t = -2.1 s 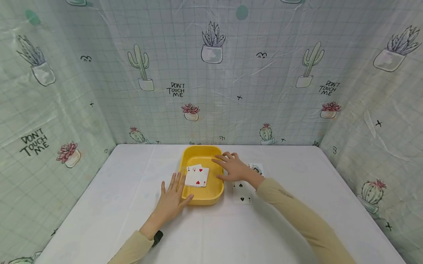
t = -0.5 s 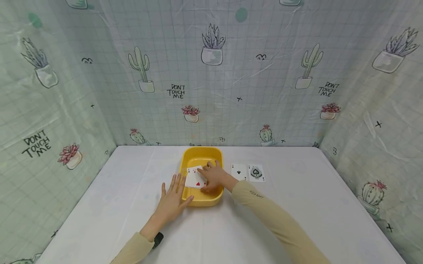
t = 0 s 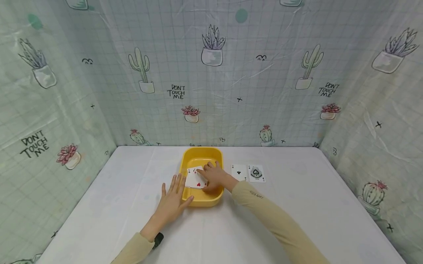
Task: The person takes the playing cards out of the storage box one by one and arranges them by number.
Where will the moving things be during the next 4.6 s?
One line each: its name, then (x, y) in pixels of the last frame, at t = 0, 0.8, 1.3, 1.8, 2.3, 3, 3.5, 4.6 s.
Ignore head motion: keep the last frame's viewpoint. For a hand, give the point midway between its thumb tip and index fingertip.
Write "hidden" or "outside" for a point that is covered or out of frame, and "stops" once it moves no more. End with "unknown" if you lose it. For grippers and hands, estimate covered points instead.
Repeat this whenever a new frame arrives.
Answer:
two of hearts playing card: (199, 178) (199, 179) (201, 179) (204, 176) (206, 175) (205, 175) (213, 173) (236, 179)
right hand: (197, 180) (198, 180) (198, 179) (202, 176) (203, 175) (203, 175) (212, 173) (236, 181)

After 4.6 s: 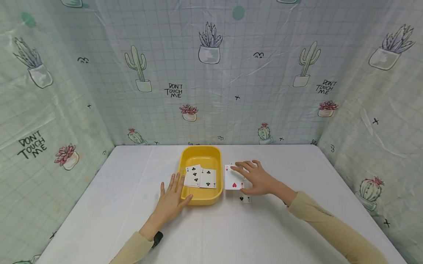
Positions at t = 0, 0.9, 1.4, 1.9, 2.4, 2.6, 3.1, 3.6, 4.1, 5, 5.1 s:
two of hearts playing card: (235, 177) (256, 185) (259, 189) stops
right hand: (234, 179) (256, 186) (260, 190) (259, 191) (260, 193) (259, 191) (252, 182) (240, 177) (226, 174) (205, 174) (203, 174)

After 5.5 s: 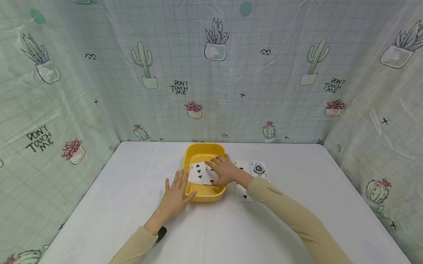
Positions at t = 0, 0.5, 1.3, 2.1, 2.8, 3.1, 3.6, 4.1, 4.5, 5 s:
two of clubs playing card: (212, 175) (212, 175) (212, 176) (211, 172) (216, 167) (222, 165) (237, 168) (251, 173) (263, 177) (277, 182)
right hand: (207, 173) (205, 178) (206, 178) (204, 173) (213, 167) (218, 166) (233, 169) (247, 174) (259, 178) (274, 183)

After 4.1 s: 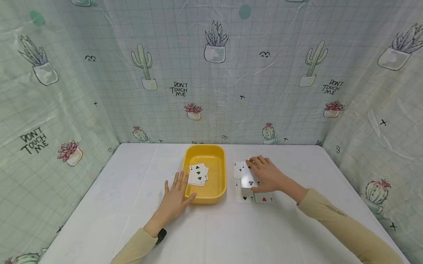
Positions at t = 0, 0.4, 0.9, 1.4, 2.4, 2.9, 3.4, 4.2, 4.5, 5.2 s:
two of clubs playing card: (251, 175) (262, 178) (276, 183) (283, 191) stops
right hand: (247, 176) (259, 179) (273, 184) (281, 191) (279, 190) (267, 180) (250, 172) (221, 166) (212, 166) (200, 171)

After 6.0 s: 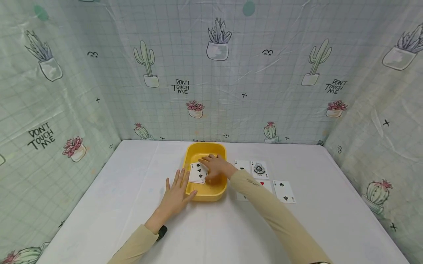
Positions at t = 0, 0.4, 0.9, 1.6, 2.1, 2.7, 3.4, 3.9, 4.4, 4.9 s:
three of clubs playing card: (199, 171) (199, 171) (200, 171) (204, 167) (211, 164) (220, 167) (236, 178) (245, 189) (248, 203) (248, 214)
right hand: (200, 170) (200, 170) (200, 171) (204, 168) (212, 164) (222, 167) (239, 178) (248, 190) (250, 203) (250, 215)

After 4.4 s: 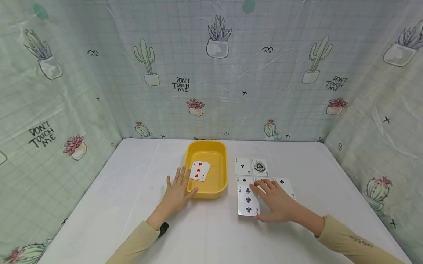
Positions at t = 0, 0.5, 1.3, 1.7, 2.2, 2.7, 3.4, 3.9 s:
three of clubs playing card: (249, 200) (248, 212) stops
right hand: (250, 201) (250, 212) (250, 214) (251, 213) (243, 194) (236, 180) (222, 169) (212, 166)

